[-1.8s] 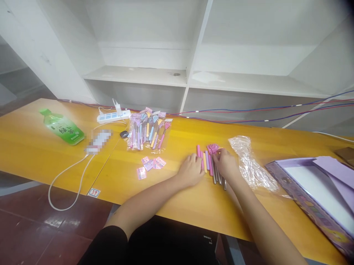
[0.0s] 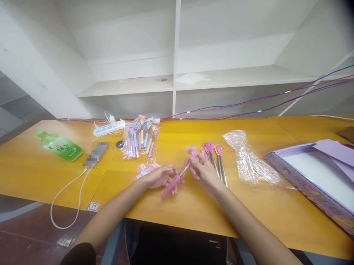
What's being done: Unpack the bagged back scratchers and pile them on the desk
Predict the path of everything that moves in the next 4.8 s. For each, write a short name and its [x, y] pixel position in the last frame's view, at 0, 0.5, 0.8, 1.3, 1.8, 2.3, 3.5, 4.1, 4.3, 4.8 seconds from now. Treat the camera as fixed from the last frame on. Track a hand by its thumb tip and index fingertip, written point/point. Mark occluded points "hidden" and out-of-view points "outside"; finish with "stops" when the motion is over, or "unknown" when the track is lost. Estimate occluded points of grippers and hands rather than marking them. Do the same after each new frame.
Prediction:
pink back scratcher with metal shaft: [181, 174] [163, 180] [163, 182] [164, 184] [165, 188] [165, 186] stops
pink handle grip: [170, 188] [151, 196] [149, 198] [149, 200] [149, 201] [150, 200] [147, 199] stops
clear plastic bag: [181, 174] [163, 180] [163, 182] [164, 184] [165, 188] [165, 186] [165, 185] stops
small pink and purple label card: [191, 149] [178, 156] [179, 159] [180, 161] [183, 165] [181, 161] [185, 165] [186, 163] [186, 164] [183, 163]
left hand: [175, 167]/[178, 174] [173, 173]/[177, 162] [172, 178]/[179, 166] [172, 180]/[181, 169] [173, 184]/[182, 170] [172, 182]/[182, 170] [171, 183]/[183, 172] [170, 181]/[182, 175] stops
right hand: [189, 157]/[188, 153] [181, 160]/[181, 159] [181, 162]/[180, 161] [181, 164]/[180, 163] [183, 166]/[183, 168] [179, 166]/[180, 167] [189, 165]/[191, 166] [191, 157]/[190, 158] [190, 156]/[191, 159] [187, 163]/[183, 161]

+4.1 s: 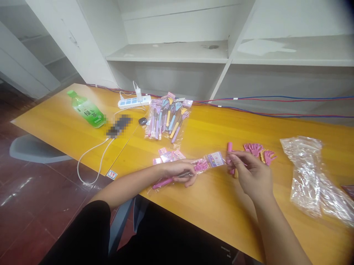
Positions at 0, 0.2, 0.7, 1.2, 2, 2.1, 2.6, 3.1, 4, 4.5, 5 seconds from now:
pink back scratcher with metal shaft: [184, 174] [184, 175] [185, 174] [185, 175] [187, 164] [191, 166] [246, 159] [240, 160] [216, 171] [219, 173] [217, 162]
pink handle grip: [164, 183] [163, 183] [163, 182] [163, 183] [187, 185] [191, 190] [218, 170] [217, 172] [200, 175] [201, 175] [204, 167]
clear plastic bag: [187, 173] [187, 173] [187, 173] [186, 174] [185, 164] [188, 167] [270, 149] [296, 117] hidden hidden [323, 174]
left hand: [194, 174]/[210, 171] [196, 175]/[212, 171] [197, 174]/[211, 169] [197, 177]/[212, 171] [193, 149]/[202, 147] [195, 150]/[203, 149] [208, 180]/[209, 180] [206, 187]/[209, 181] [207, 190]/[206, 185] [209, 185]/[194, 182] [206, 166]/[199, 178]
right hand: [231, 155]/[228, 156] [231, 153]/[228, 157] [223, 160]/[217, 157] unknown

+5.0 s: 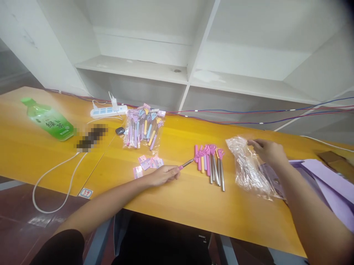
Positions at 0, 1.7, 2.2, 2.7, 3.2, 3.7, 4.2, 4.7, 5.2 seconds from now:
pink back scratcher with metal shaft: [189, 163] hidden [263, 175] [224, 170] [226, 173] [231, 170] stops
pink handle grip: [179, 169] [199, 258] [180, 158] [194, 149] stops
clear plastic bag: [249, 162] [261, 169] stops
purple back scratcher with metal shaft: hidden hidden hidden hidden hidden [153, 125] [171, 147] [184, 182] [208, 179]
purple handle grip: hidden hidden hidden hidden hidden hidden [161, 165] [165, 195] [185, 180]
clear plastic bag: hidden hidden hidden hidden hidden [154, 125] [176, 145] [187, 180] [220, 178]
left hand: [181, 167]/[177, 179] [186, 253]/[182, 250] [186, 167]/[182, 156] [199, 165]/[196, 159] [154, 134]/[156, 133] [161, 137]/[159, 132] [168, 144]/[167, 148] [177, 182]/[174, 185] [179, 180]/[179, 178]

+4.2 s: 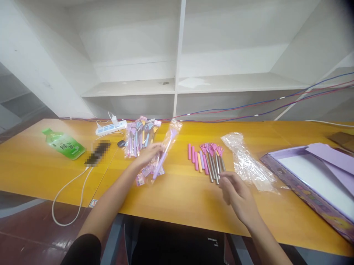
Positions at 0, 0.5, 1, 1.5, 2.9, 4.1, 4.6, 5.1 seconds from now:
purple back scratcher with metal shaft: [165, 152] [180, 183] [202, 177] [196, 179] [194, 173] [205, 221] [205, 257] [249, 231]
purple handle grip: [158, 169] [164, 197] [182, 181] [179, 183] [178, 182] [182, 212] [177, 238] [173, 223]
clear plastic bag: [166, 149] [182, 181] [213, 175] [216, 171] [264, 139] [249, 165] stops
left hand: [162, 149]/[162, 154] [174, 184]/[172, 187] [175, 182]/[177, 180] [175, 180]/[177, 182] [178, 189]/[173, 194] [173, 201]/[174, 211] [166, 234]/[166, 236] [168, 222]/[167, 231]
right hand: [221, 177]/[219, 176] [200, 165]/[200, 169] [231, 170]/[235, 175] [221, 164]/[224, 167] [258, 112]/[248, 122] [188, 204]/[199, 224] [192, 239]/outside [215, 222]/[212, 225]

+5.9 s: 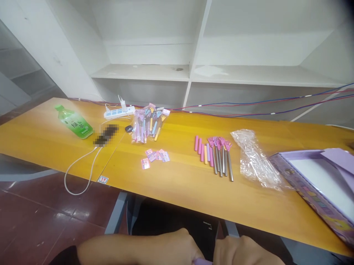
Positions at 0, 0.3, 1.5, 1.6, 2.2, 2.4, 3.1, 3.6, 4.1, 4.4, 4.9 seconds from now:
purple back scratcher with metal shaft: [270, 201] [278, 195] hidden hidden [259, 181] [243, 185] [223, 193] [210, 177] [235, 149] [232, 150] [229, 153]
purple handle grip: [201, 261] [194, 185] [184, 262] [187, 215] hidden hidden hidden hidden hidden hidden [203, 153]
left hand: outside/[183, 263] [206, 193]/[208, 184] outside [198, 244]/[200, 229] [191, 198]/[196, 205] [201, 218]/[198, 228] [193, 205]/[181, 216] [203, 194]/[201, 211] [203, 146]/[205, 138] [208, 145]/[213, 139] [198, 144]/[202, 140]

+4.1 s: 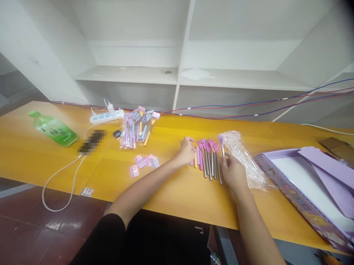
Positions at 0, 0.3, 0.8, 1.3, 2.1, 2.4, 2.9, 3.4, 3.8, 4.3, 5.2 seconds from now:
purple back scratcher with metal shaft: [223, 152] [220, 153] [217, 156] [218, 153] [218, 153] [218, 152] [218, 155] [219, 159] stops
bagged yellow back scratcher: [150, 130] [150, 130] [150, 130] [150, 130] [151, 124] [155, 127] [179, 156] [169, 212] stops
left hand: [193, 151]/[194, 143] [197, 149]/[202, 143] [188, 148]/[191, 145] [162, 151]/[165, 148] [153, 132]/[149, 128] [152, 133]/[150, 130] [163, 167]/[165, 170] [179, 186]/[173, 181] [181, 186]/[178, 182] [178, 189]/[182, 184] [176, 192]/[186, 188]
right hand: [222, 156]/[221, 155] [220, 158]/[220, 157] [217, 158]/[218, 157] [222, 159]/[223, 156] [221, 160]/[220, 159] [221, 159]/[219, 159] [213, 163]/[207, 153] [178, 171]/[177, 174] [181, 176]/[184, 172] [182, 178]/[179, 176] [187, 178]/[185, 180]

